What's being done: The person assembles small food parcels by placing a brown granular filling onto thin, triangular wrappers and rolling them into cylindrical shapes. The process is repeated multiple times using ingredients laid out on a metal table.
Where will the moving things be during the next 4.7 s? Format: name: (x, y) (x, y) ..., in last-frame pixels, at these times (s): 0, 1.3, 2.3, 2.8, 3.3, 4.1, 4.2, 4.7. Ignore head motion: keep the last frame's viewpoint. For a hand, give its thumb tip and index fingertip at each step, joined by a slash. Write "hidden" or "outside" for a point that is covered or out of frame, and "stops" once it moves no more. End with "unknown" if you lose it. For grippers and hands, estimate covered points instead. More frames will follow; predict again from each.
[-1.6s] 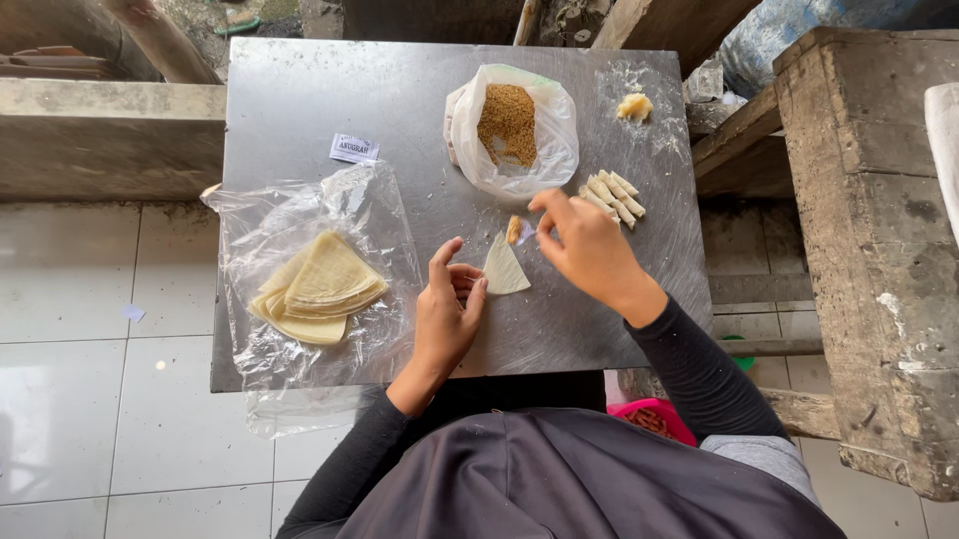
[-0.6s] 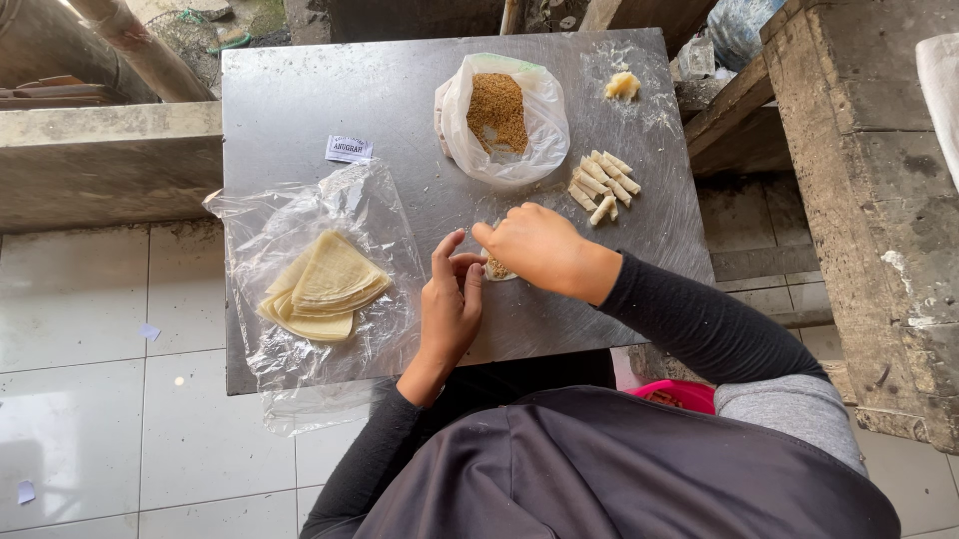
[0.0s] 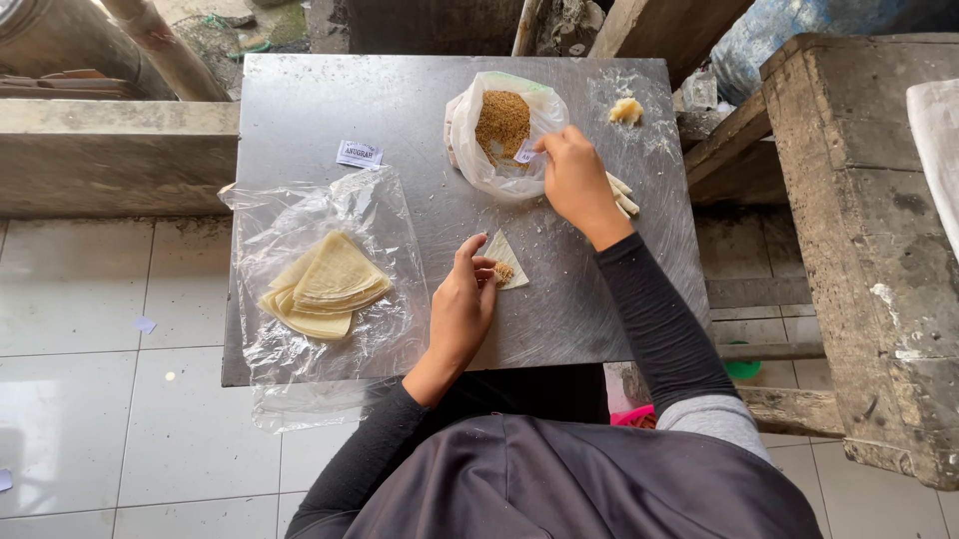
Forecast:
left hand: (493, 276)/(479, 237) (488, 287)/(489, 243) (504, 292)/(502, 244) (501, 272)/(502, 239) (502, 261)/(506, 213) (504, 263)/(507, 237) (507, 271)/(508, 241) (505, 261)/(505, 235)
right hand: (552, 153)/(539, 141) (517, 282)/(510, 244) (512, 273)/(518, 232) (513, 275)/(516, 233) (518, 259)/(514, 214) (514, 269)/(516, 218) stops

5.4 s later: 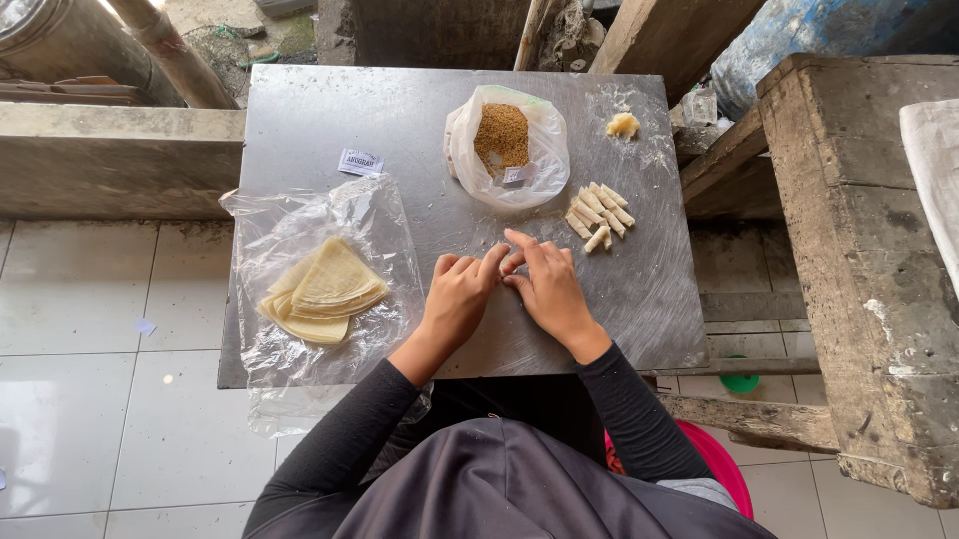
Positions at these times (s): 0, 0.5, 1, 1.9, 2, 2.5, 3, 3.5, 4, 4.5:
thin triangular pastry wrapper: (503, 264) (497, 258) (496, 256) (499, 252) (498, 250) (500, 252) (503, 238) (503, 213) (509, 211) (512, 210)
left hand: (494, 273)/(502, 245) (499, 265)/(475, 228) (494, 262)/(487, 232) (494, 251)/(475, 224) (492, 250)/(478, 224) (489, 255)/(477, 226) (495, 242)/(490, 209) (498, 221)/(489, 190) stops
right hand: (509, 275)/(508, 233) (498, 262)/(511, 225) (503, 260)/(507, 229) (502, 249)/(512, 220) (504, 246)/(514, 216) (504, 251)/(515, 219) (508, 225)/(520, 202) (508, 217)/(509, 189) (511, 214)/(514, 186) (517, 216)/(521, 184)

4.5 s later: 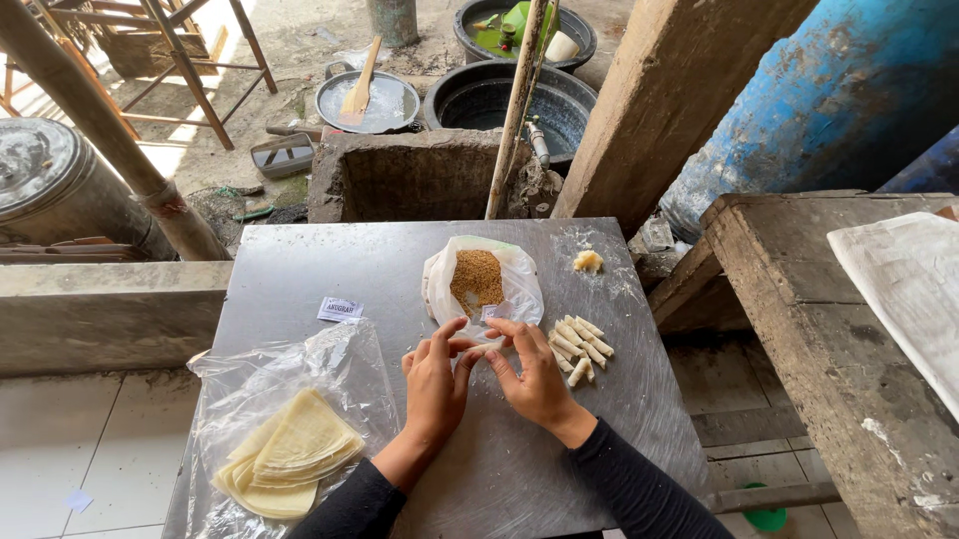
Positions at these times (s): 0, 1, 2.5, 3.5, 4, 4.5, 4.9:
thin triangular pastry wrapper: (484, 346) (482, 349) (486, 352) (572, 312) stops
left hand: (476, 351)/(460, 319) (476, 354)/(459, 322) (480, 359)/(460, 323) (407, 364)/(384, 320) (342, 460)/(309, 418) (323, 445)/(303, 416) (327, 436)/(304, 408)
right hand: (489, 353)/(491, 321) (491, 345)/(491, 319) (490, 355)/(491, 322) (581, 315)/(577, 298) (566, 315)/(564, 301) stops

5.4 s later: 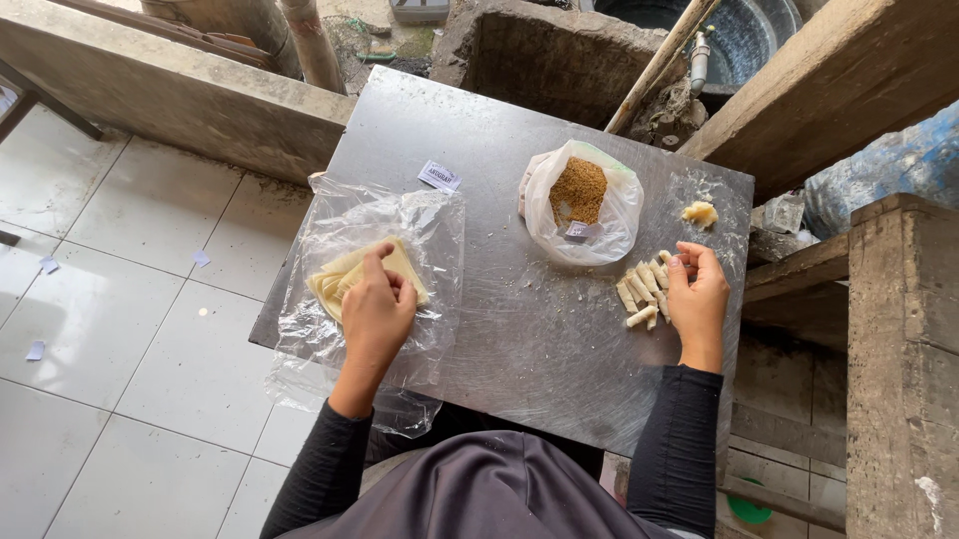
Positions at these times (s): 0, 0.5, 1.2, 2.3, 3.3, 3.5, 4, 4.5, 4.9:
thin triangular pastry wrapper: (390, 269) (377, 268) (363, 267) (539, 311) stops
left hand: (404, 283)/(387, 246) (368, 276)/(345, 246) (317, 275)/(298, 245) (515, 311)/(514, 276) stops
right hand: (673, 258)/(680, 246) (682, 254)/(698, 238) (440, 294)/(408, 257) (717, 244)/(695, 205) (582, 297)/(551, 276) (574, 303)/(544, 280) (576, 296)/(550, 268) (572, 297)/(549, 270) (564, 310)/(535, 292)

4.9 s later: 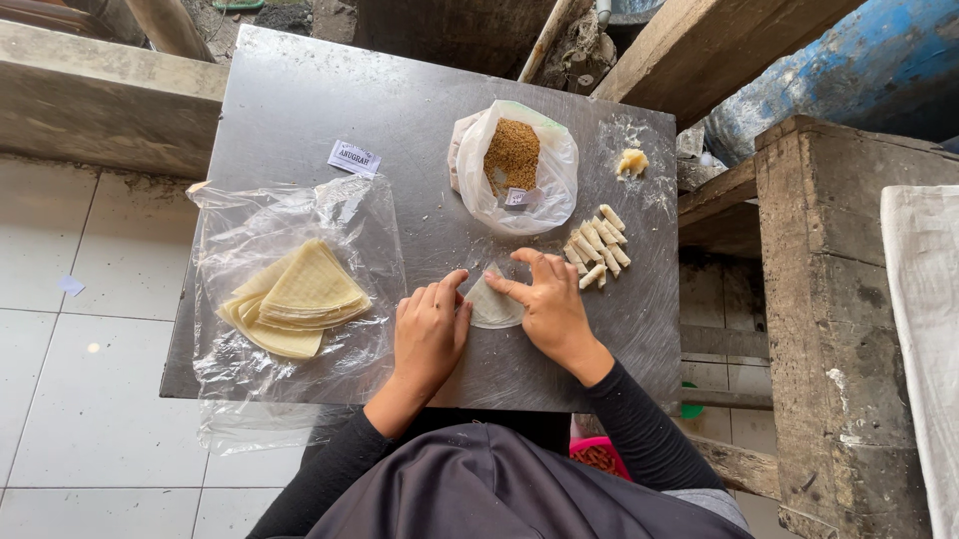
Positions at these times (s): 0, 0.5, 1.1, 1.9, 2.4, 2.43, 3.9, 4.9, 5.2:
small white paper scoop: (517, 196) (514, 198) (508, 186) (517, 269) hidden hidden (511, 185) stops
left hand: (467, 304)/(462, 273) (466, 305)/(460, 271) (464, 306)/(457, 272) (464, 307)/(460, 270) (470, 310)/(468, 273) (469, 310)/(468, 273) (481, 315)/(480, 278) (485, 318)/(490, 283) (470, 331)/(480, 289)
right hand: (523, 292)/(491, 279) (531, 200)/(526, 164) (521, 181)/(517, 153) (538, 274)/(542, 246) (500, 304)/(490, 285) (501, 303)/(491, 285) (525, 286)/(536, 261) (500, 315)/(503, 291) (506, 319)/(503, 287)

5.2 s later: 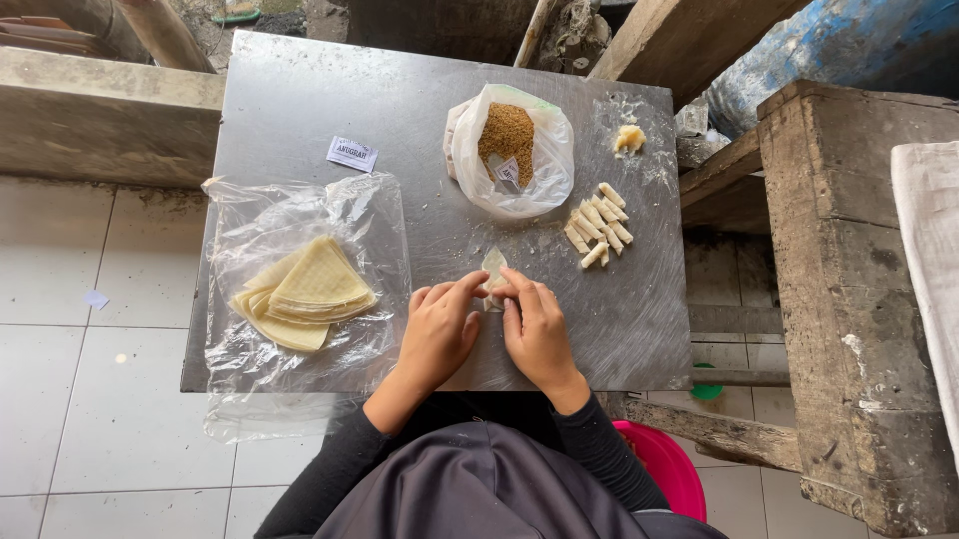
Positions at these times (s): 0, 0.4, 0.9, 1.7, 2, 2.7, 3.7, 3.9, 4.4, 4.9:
left hand: (474, 316)/(481, 273) (480, 302)/(491, 271) (472, 322)/(480, 272) (488, 290)/(493, 258) (487, 284)/(488, 243) (490, 284)/(487, 251) (494, 273)/(481, 236) (489, 272)/(493, 245) (490, 266)/(490, 242) (492, 269)/(483, 234)
right hand: (508, 301)/(503, 270) (506, 308)/(506, 267) (503, 300)/(506, 264) (504, 290)/(508, 249) (500, 285)/(501, 237) (504, 279)/(517, 237) (502, 274)/(514, 227) (507, 278)/(510, 234) (504, 275)/(512, 234) (504, 269)/(516, 228)

